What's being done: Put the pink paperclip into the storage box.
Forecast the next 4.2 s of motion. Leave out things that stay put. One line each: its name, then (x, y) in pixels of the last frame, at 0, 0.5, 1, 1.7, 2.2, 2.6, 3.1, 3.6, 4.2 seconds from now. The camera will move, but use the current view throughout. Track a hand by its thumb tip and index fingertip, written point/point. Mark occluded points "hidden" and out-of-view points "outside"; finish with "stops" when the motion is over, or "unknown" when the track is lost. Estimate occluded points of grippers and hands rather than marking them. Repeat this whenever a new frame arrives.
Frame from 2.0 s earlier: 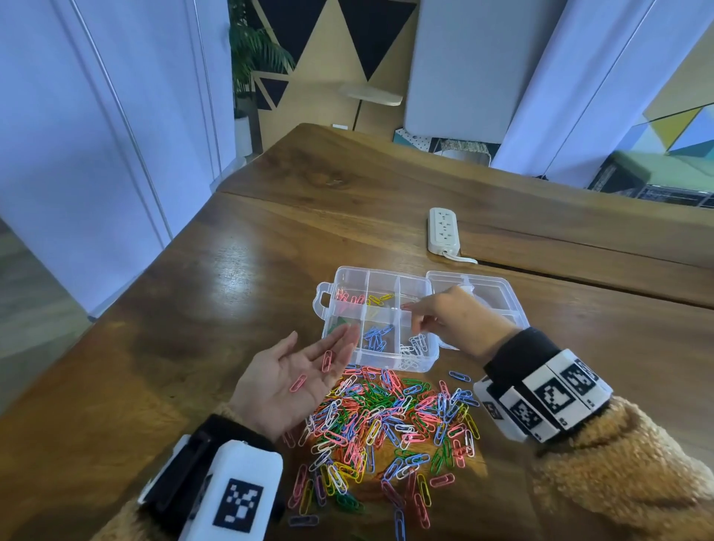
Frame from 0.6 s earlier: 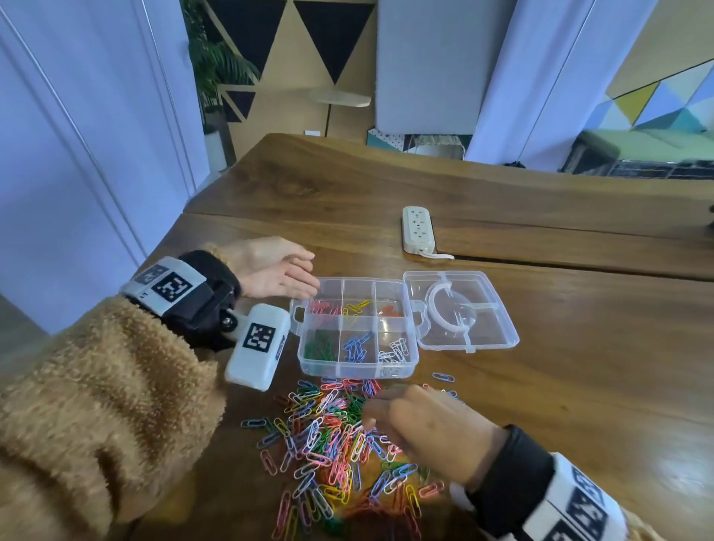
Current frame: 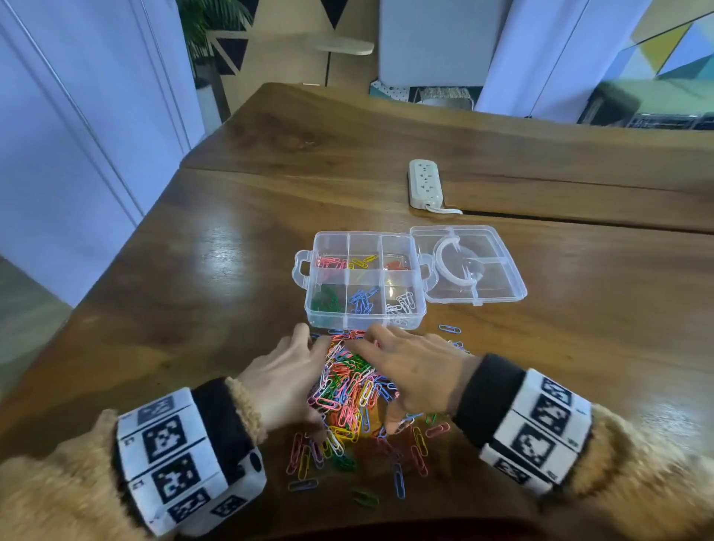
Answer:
bunch of green paperclips: hidden hidden hidden hidden (354, 341) (352, 364) (343, 350) (356, 361) (345, 377)
blue paperclips: hidden hidden hidden hidden (366, 342) (354, 344) (348, 367) (349, 379) (365, 337)
left hand: (330, 440)/(327, 347) (355, 362)/(351, 334) (377, 441)/(378, 445) (297, 300)/(338, 290) (359, 300)/(397, 276) (378, 306)/(401, 314) (336, 295)/(408, 302) (333, 285)/(412, 315) (362, 308)/(408, 309)
right hand: (387, 427)/(345, 340) (375, 345)/(363, 336) (375, 344)/(369, 338) (370, 324)/(365, 314) (379, 333)/(341, 318) (375, 335)/(370, 331) (378, 335)/(361, 335) (370, 359)/(371, 346) (386, 329)/(365, 332)

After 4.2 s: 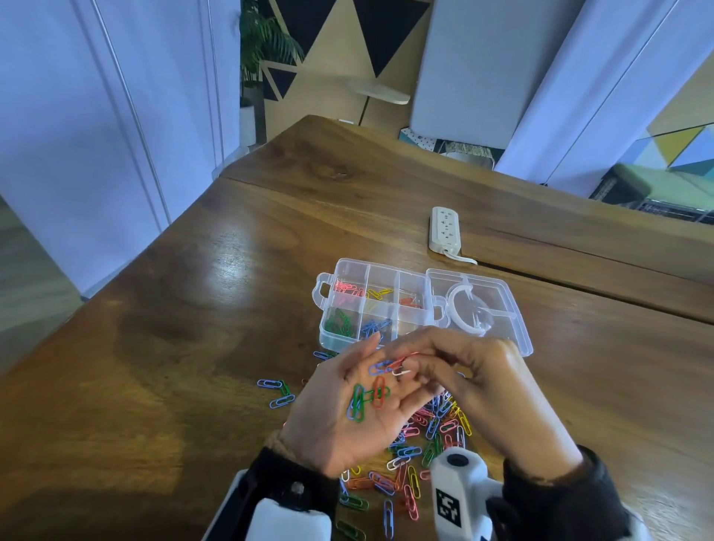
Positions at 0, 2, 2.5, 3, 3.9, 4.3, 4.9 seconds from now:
bunch of green paperclips: (358, 402) hidden (326, 367) (320, 381) (331, 379) (324, 383) (332, 379)
white paperclip: (402, 371) hidden (367, 349) (361, 357) hidden hidden (361, 371)
blue paperclips: (383, 366) hidden (352, 337) hidden hidden hidden hidden
right hand: (406, 361)/(387, 360) (369, 260)/(354, 272) (360, 331)/(344, 323) (353, 325)/(342, 321) (328, 373)/(337, 364) (328, 364)/(330, 365) (341, 354)/(345, 346)

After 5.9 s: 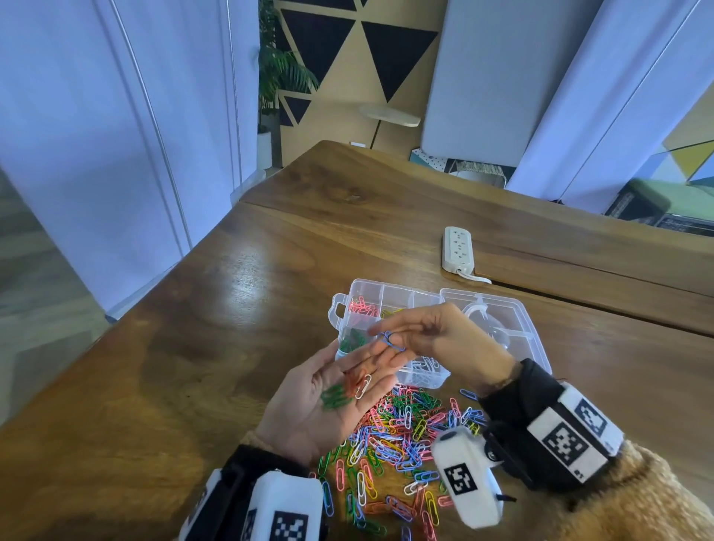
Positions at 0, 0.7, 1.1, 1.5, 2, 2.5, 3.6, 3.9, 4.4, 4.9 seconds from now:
bunch of green paperclips: (335, 397) (343, 396) (314, 406) (308, 404) (319, 390) (330, 394) (322, 377) (338, 375) (330, 413) (364, 325)
white paperclip: (363, 387) (374, 391) (345, 393) (335, 391) (345, 383) hidden (347, 364) (342, 369) (335, 377) (327, 386)
blue paperclips: (388, 340) (390, 354) (395, 337) (398, 323) (389, 351) hidden hidden hidden hidden hidden
left hand: (346, 342)/(394, 352) (363, 337)/(400, 358) (327, 392)/(345, 362) (348, 379)/(358, 350) (300, 319)/(363, 344) (326, 325)/(382, 361) (296, 316)/(363, 330) (317, 314)/(380, 332) (308, 337)/(358, 328) (341, 380)/(341, 343)
right hand: (391, 339)/(370, 332) (404, 342)/(377, 350) (405, 320)/(398, 319) (407, 317)/(388, 320) (397, 306)/(380, 311) (359, 369)/(355, 368) (397, 306)/(385, 303) (358, 352)/(348, 349) (343, 391)/(328, 396) (380, 320)/(364, 319)

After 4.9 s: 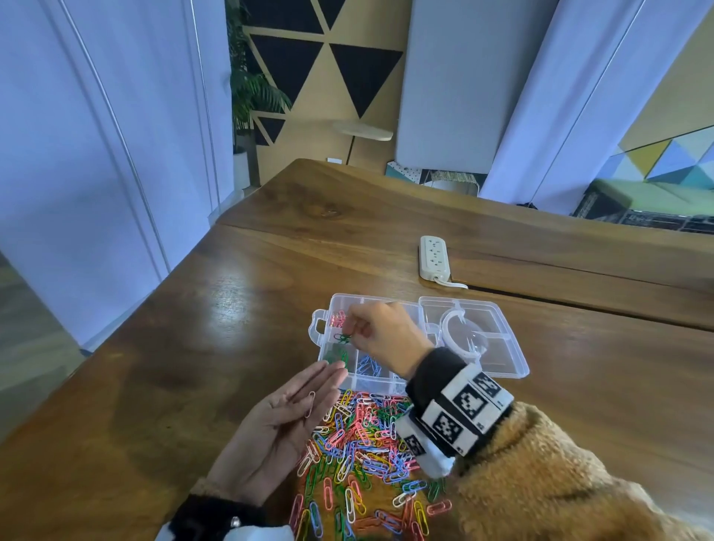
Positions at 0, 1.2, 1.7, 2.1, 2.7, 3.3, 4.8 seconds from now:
bunch of green paperclips: (344, 339) (338, 356) hidden hidden hidden hidden hidden
white paperclip: (310, 404) (395, 330) (402, 327) hidden hidden hidden hidden
left hand: (323, 396)/(323, 359) (314, 404)/(320, 379) (323, 421)/(329, 420) (342, 475)/(331, 395) (354, 423)/(357, 399) (337, 347)/(359, 353) (365, 364)/(418, 381)
right hand: (360, 333)/(344, 334) (411, 330)/(404, 328) (422, 327)/(410, 331) (372, 438)/(353, 402) (370, 405)/(360, 388) (387, 386)/(376, 380) (374, 411)/(364, 412)

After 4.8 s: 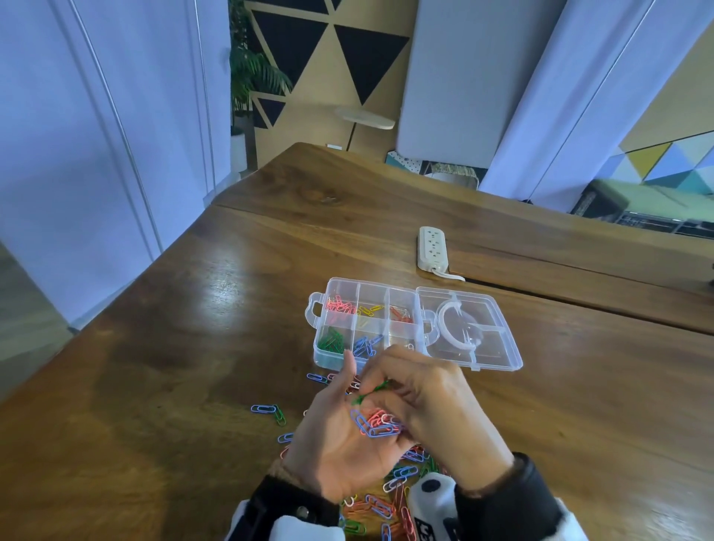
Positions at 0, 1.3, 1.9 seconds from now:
green paperclip: (370, 393) (394, 346) hidden
pink paperclips: (379, 419) (344, 402) (351, 401)
left hand: (361, 350)/(414, 369) (312, 351)/(378, 364) (312, 339)/(389, 357)
right hand: (368, 397)/(359, 398) (414, 335)/(405, 339) (368, 401)/(363, 390)

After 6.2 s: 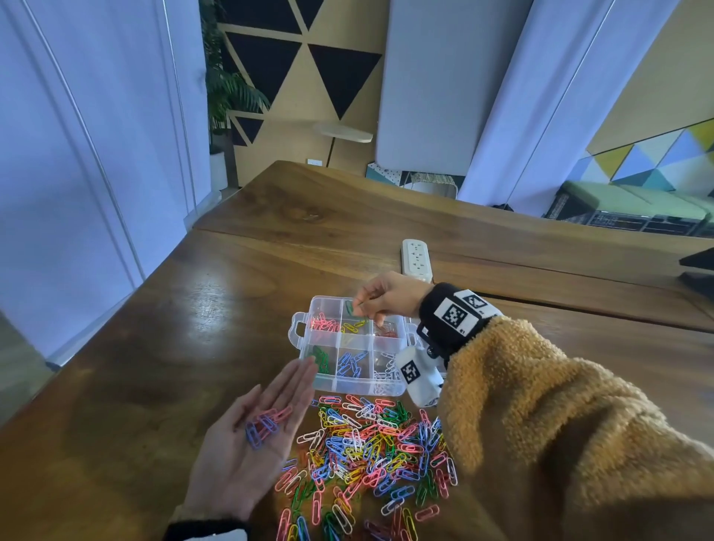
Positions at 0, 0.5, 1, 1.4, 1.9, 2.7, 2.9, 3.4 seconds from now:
pink paperclips: hidden hidden (281, 395) (313, 397) (345, 384) (318, 423) (337, 391) (342, 381)

